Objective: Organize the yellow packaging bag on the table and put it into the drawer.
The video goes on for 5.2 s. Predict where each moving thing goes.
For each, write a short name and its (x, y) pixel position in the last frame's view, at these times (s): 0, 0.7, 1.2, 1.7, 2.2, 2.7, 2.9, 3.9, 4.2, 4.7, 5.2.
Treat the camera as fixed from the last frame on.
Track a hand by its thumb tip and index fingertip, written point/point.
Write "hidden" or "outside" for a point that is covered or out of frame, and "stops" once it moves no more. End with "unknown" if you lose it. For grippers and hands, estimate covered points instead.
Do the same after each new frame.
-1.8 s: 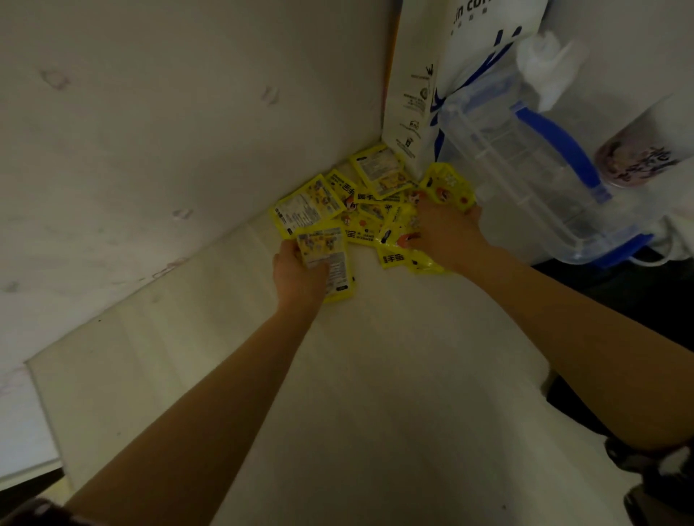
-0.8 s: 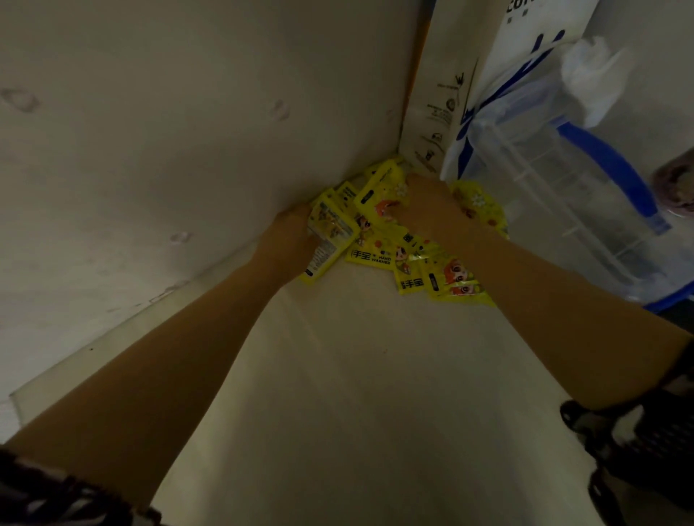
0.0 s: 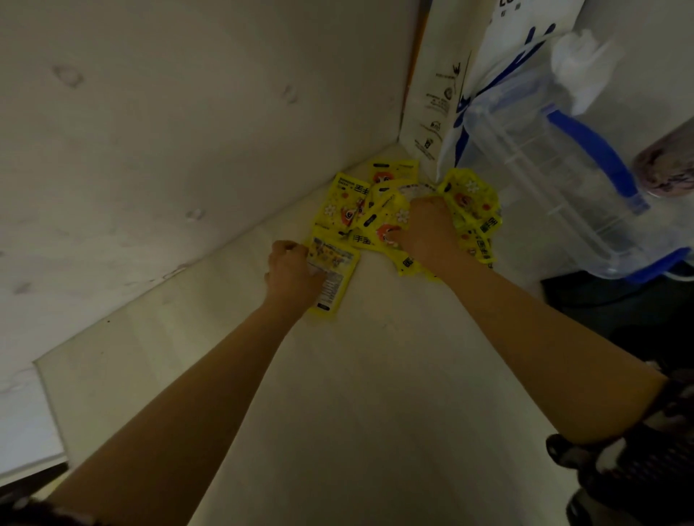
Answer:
stack of yellow packets, white label up: (331, 271) (319, 308) (320, 390) (291, 454) outside outside outside outside outside outside outside
stack of yellow cartoon packets: (390, 226) (415, 253) (433, 391) (383, 507) outside outside outside outside outside outside outside
left hand: (317, 270)/(307, 259) (317, 309)/(307, 304) (316, 409)/(311, 395) (274, 483)/(276, 464) outside outside outside outside outside outside outside
right hand: (380, 235)/(408, 217) (396, 262)/(415, 253) (421, 392)/(435, 371) (375, 501)/(398, 471) outside outside outside outside outside outside outside

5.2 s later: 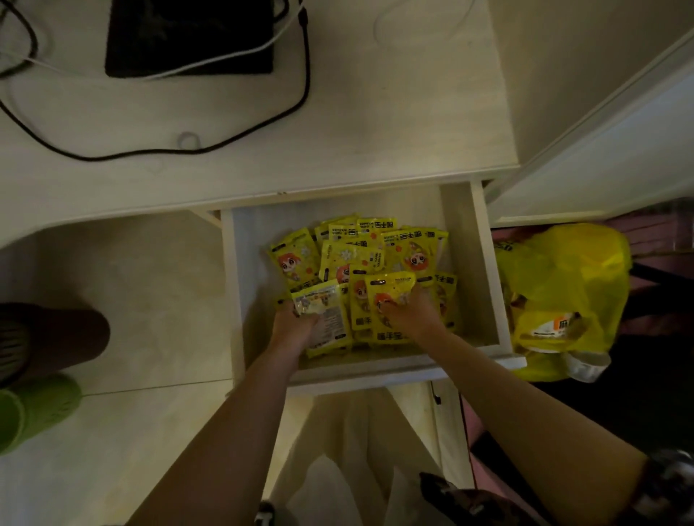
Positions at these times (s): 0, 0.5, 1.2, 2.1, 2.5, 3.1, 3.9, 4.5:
left hand: (317, 313)/(311, 304) (295, 326)/(300, 317) (185, 415)/(191, 395) outside outside outside outside outside
right hand: (381, 303)/(393, 290) (424, 303)/(425, 311) (282, 366)/(283, 343) outside outside outside outside outside

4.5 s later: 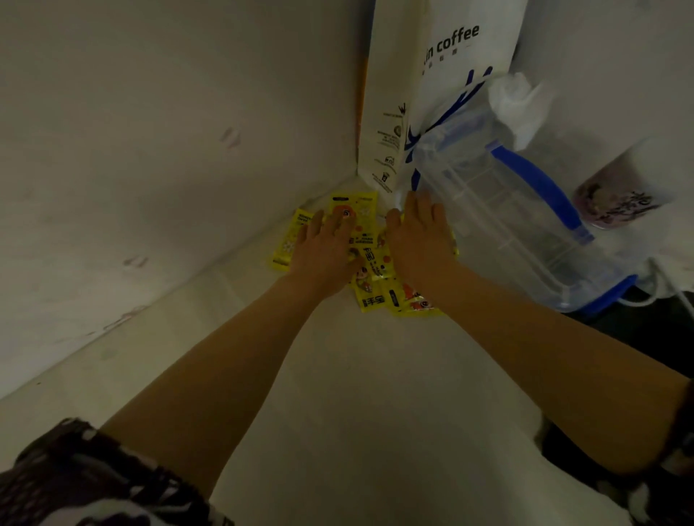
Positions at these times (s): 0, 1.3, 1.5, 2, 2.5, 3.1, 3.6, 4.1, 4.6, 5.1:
fanned bunch of yellow packets: (352, 215) (293, 385) (291, 391) (295, 390) (248, 412) (229, 448) (226, 440) (216, 442) (293, 419) (306, 411)
bunch of yellow packets, white label up: (425, 230) (368, 416) (373, 420) (380, 410) (388, 392) (355, 423) (356, 416) (390, 388) (419, 448) (424, 439)
pair of yellow cartoon packets: hidden (308, 468) (302, 479) (298, 483) stops
pair of yellow cartoon packets: (415, 297) (394, 477) (395, 486) (405, 471) stops
left hand: (362, 254)/(350, 209) (324, 439)/(303, 401) (302, 412)/(268, 385) (304, 411)/(271, 384) (251, 437)/(232, 407) (222, 455)/(207, 452) (225, 451)/(207, 454) (216, 447)/(188, 442) (293, 431)/(275, 411) (310, 418)/(291, 406)
right hand: (408, 263)/(410, 243) (358, 437)/(356, 373) (366, 442)/(385, 381) (377, 430)/(396, 387) (390, 406)/(398, 370) (376, 412)/(341, 387) (377, 408)/(347, 382) (416, 396)/(418, 392) (426, 465)/(433, 437) (423, 450)/(431, 421)

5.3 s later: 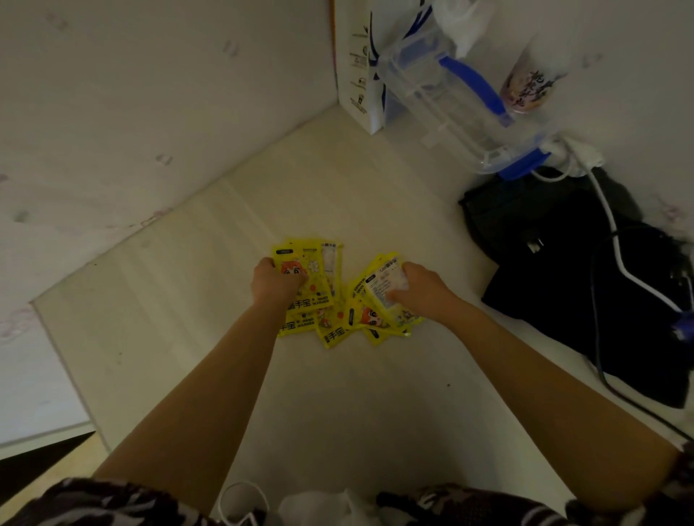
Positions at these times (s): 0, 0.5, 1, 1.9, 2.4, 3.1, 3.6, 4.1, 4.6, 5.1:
fanned bunch of yellow packets: (304, 274) (303, 271) (272, 299) outside outside outside outside outside outside outside
bunch of yellow packets, white label up: (389, 290) (395, 275) (411, 308) outside outside outside outside outside outside outside
left hand: (307, 273)/(290, 267) (309, 273)/(289, 266) (276, 305)/(264, 297) outside outside outside outside outside outside outside
right hand: (387, 291)/(396, 279) (397, 277)/(406, 269) (408, 309)/(415, 295) outside outside outside outside outside outside outside

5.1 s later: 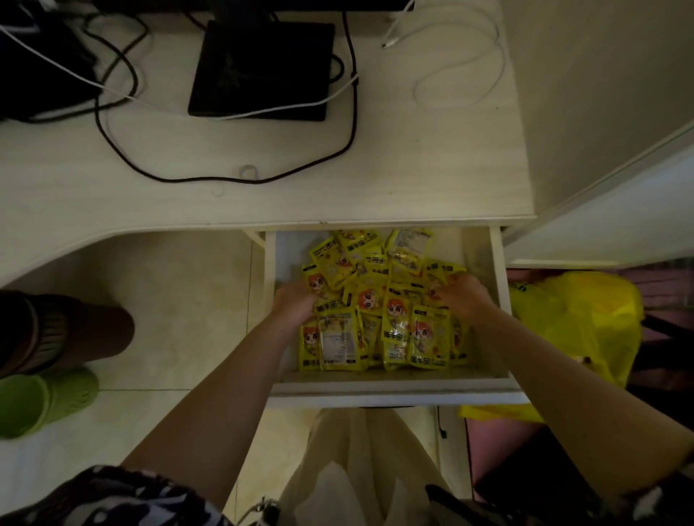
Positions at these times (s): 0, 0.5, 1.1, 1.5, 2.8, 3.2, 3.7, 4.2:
left hand: (320, 300)/(326, 293) (255, 345)/(255, 329) (36, 466)/(45, 449) outside outside outside outside outside
right hand: (437, 289)/(437, 294) (347, 318)/(349, 309) (116, 401)/(129, 383) outside outside outside outside outside

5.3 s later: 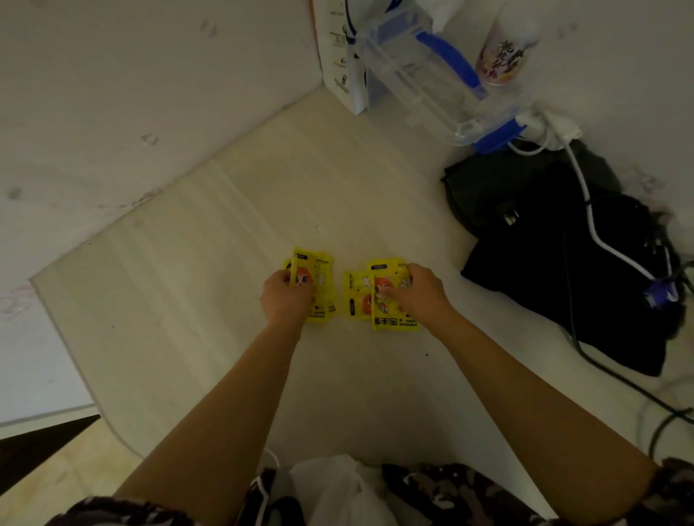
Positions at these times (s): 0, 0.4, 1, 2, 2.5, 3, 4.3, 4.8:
pair of yellow cartoon packets: (312, 284) (317, 293) (359, 428) outside outside outside outside outside
pair of yellow cartoon packets: (383, 294) (402, 318) (423, 506) outside outside outside outside outside
left hand: (307, 276)/(308, 278) (316, 292)/(310, 293) (362, 426)/(363, 400) outside outside outside outside outside
right hand: (377, 290)/(391, 282) (404, 307)/(416, 300) (435, 494)/(457, 498) outside outside outside outside outside

